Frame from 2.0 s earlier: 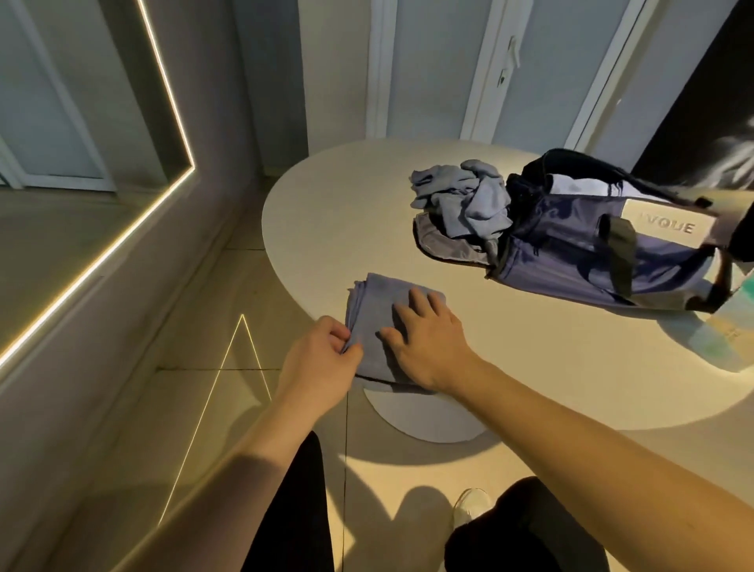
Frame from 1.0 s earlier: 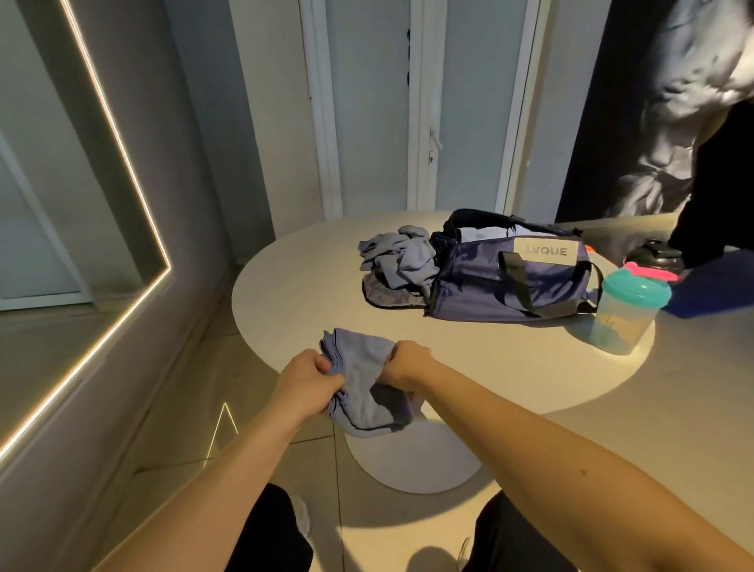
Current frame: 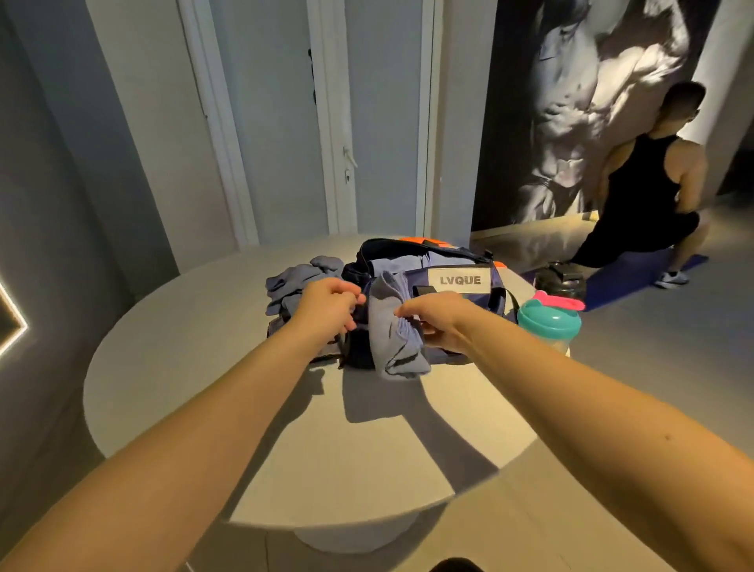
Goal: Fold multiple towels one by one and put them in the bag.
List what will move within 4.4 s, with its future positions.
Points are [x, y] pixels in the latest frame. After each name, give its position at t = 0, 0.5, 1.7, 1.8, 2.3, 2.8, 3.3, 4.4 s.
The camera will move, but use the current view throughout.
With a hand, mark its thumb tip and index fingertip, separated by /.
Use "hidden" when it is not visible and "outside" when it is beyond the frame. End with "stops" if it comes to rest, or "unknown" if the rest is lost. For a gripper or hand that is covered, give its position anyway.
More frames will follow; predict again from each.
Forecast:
blue-gray towel: [395, 327] [416, 235] [394, 258] [396, 253] [389, 260] stops
blue-gray towel: [286, 311] [286, 311] [286, 311] [286, 311] [286, 311] [286, 311] [294, 292] [225, 343]
navy duffel bag: [430, 301] [416, 314] [416, 304] [417, 303] [417, 299] [398, 300] stops
left hand: [345, 299]/[357, 297] [391, 275]/[391, 275] [376, 231]/[373, 234] [379, 239]/[376, 233] [400, 279]/[379, 286] [357, 273]/[358, 270] [297, 332]/[292, 328] [184, 250]/[182, 260]
right hand: [398, 317]/[402, 318] [413, 226]/[419, 228] [400, 268]/[411, 276] [400, 257]/[414, 270] [406, 264]/[402, 272] [388, 248]/[387, 247] [322, 308]/[317, 301] [214, 184]/[223, 214]

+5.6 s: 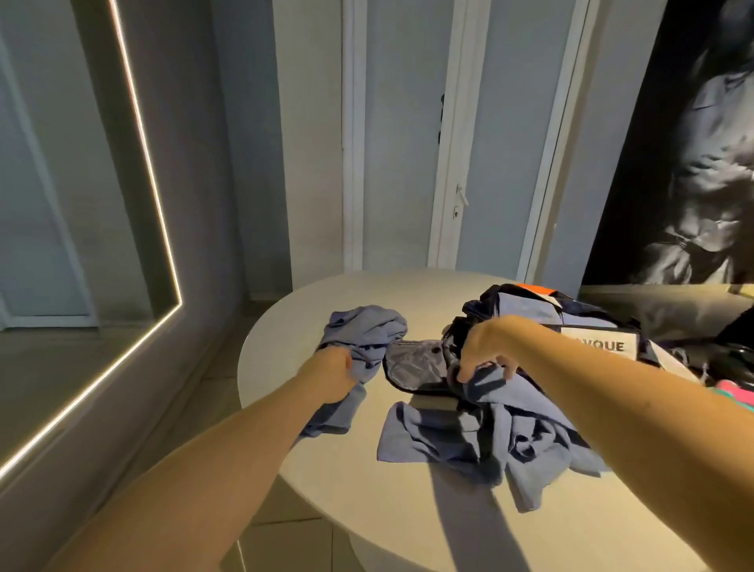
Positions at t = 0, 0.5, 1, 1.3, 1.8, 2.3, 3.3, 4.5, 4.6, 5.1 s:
blue-gray towel: [501, 434] [459, 449] [459, 449] [459, 449] [475, 428] [422, 359] [402, 292] [363, 405] [362, 410] [362, 435]
blue-gray towel: [353, 354] [346, 362] [374, 314] [385, 302] stops
left hand: [355, 374]/[348, 371] [333, 372]/[323, 362] [344, 320]/[340, 318] [362, 342]/[361, 344] [389, 400]/[386, 404] [380, 229]/[367, 242] outside [312, 281]/[306, 288] [314, 295]/[309, 303] [320, 333]/[313, 322]
right hand: [470, 369]/[478, 360] [363, 368]/[364, 333] [371, 330]/[374, 308] [392, 338]/[395, 343] [434, 434]/[439, 423] [452, 246]/[446, 264] outside [411, 284]/[412, 290] [409, 301]/[410, 307] [409, 336]/[409, 328]

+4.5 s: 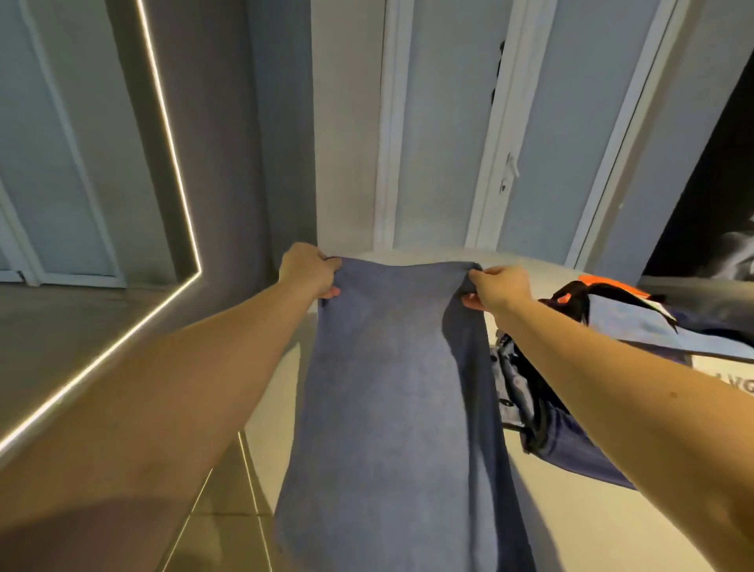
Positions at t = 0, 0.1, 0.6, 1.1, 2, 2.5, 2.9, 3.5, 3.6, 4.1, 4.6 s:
blue-gray towel: [398, 430] [394, 432] [394, 465] [400, 533] outside outside outside outside outside [412, 528] [400, 439]
left hand: [340, 265]/[332, 274] [341, 281]/[335, 292] [347, 330]/[339, 314] outside outside outside outside outside outside [288, 397]/[298, 407] [327, 325]/[326, 332]
right hand: [468, 277]/[470, 285] [461, 296]/[463, 305] [459, 341]/[458, 329] outside/[510, 552] outside outside outside outside outside [533, 394]/[518, 397] [467, 331]/[468, 342]

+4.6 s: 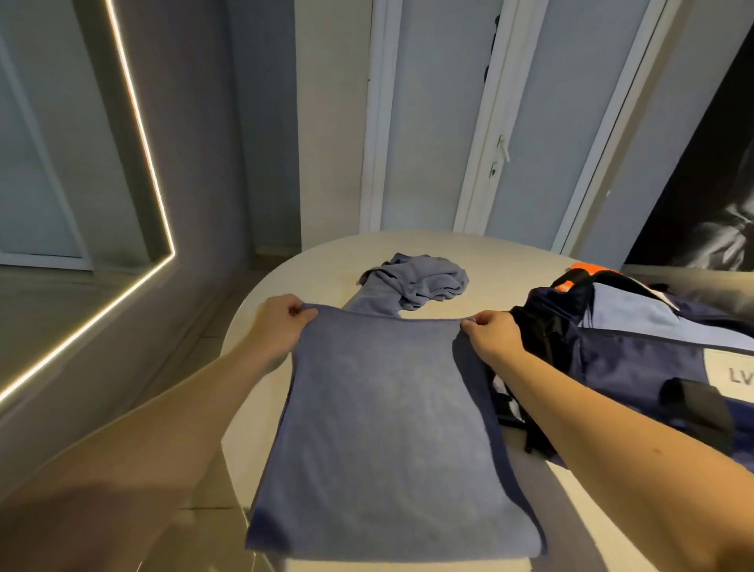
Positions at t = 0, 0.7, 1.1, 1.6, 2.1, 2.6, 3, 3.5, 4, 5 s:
blue-gray towel: [391, 436] [390, 433] [392, 393] [416, 325] [445, 300] outside [416, 559] [402, 502] [397, 511] outside
left hand: [312, 313]/[311, 320] [313, 313]/[310, 311] [283, 224]/[281, 219] [274, 117]/[279, 113] [271, 112]/[285, 124] outside [273, 474]/[281, 481] [290, 425]/[289, 409] [378, 536]/[351, 459] outside
right hand: [464, 320]/[465, 331] [457, 336]/[462, 336] [530, 263]/[536, 268] [625, 179]/[615, 190] [705, 200]/[683, 204] outside [552, 490]/[554, 503] [514, 430]/[522, 418] [459, 487]/[458, 444] outside

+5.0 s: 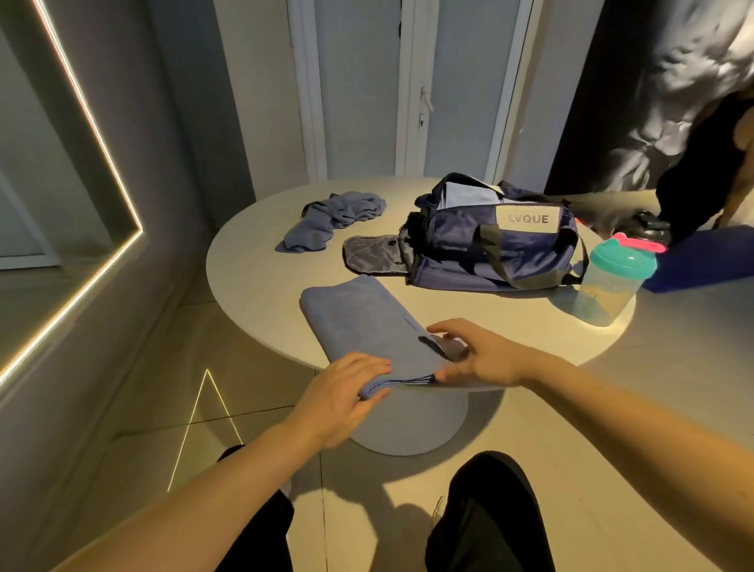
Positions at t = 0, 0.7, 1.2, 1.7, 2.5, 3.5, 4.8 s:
blue-gray towel: [369, 331] [351, 310] [349, 323] [350, 338] [378, 321] [543, 154] [521, 185]
left hand: [388, 386]/[389, 368] [320, 282]/[316, 289] [315, 302]/[314, 306] [320, 345]/[313, 350] [364, 310]/[351, 324] [516, 206]/[506, 214] [503, 159]/[499, 161]
right hand: [429, 371]/[427, 330] [381, 274]/[399, 283] [364, 284]/[376, 275] [352, 326]/[364, 302] [389, 316]/[409, 310] [539, 156]/[545, 157] [526, 204]/[531, 204]

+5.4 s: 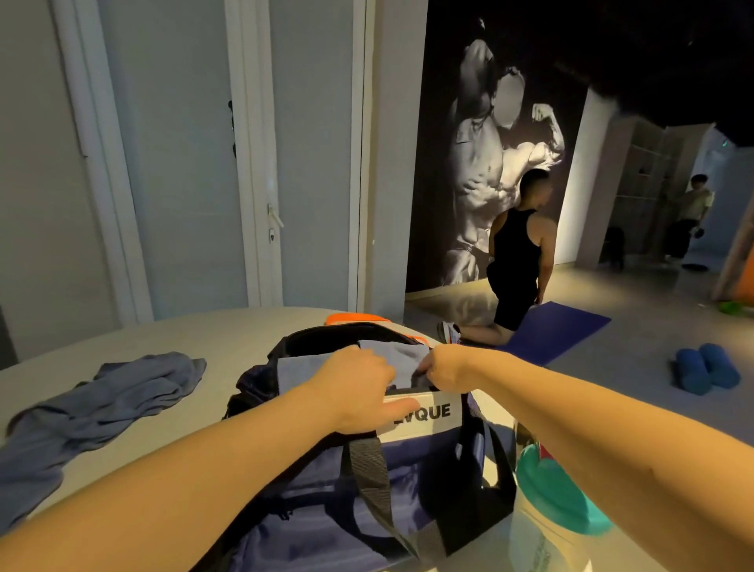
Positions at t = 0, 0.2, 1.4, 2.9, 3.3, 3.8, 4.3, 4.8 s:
blue-gray towel: [398, 360] [380, 347] [385, 372] stops
blue-gray towel: [94, 413] [94, 413] [94, 413] outside [25, 571] outside outside outside
navy duffel bag: [371, 460] [372, 458] outside stops
left hand: [422, 394]/[378, 392] [425, 393]/[413, 381] outside unknown
right hand: [428, 378]/[409, 369] [412, 367]/[402, 356] [82, 525]/[90, 531] outside [48, 307]/[1, 324] unknown

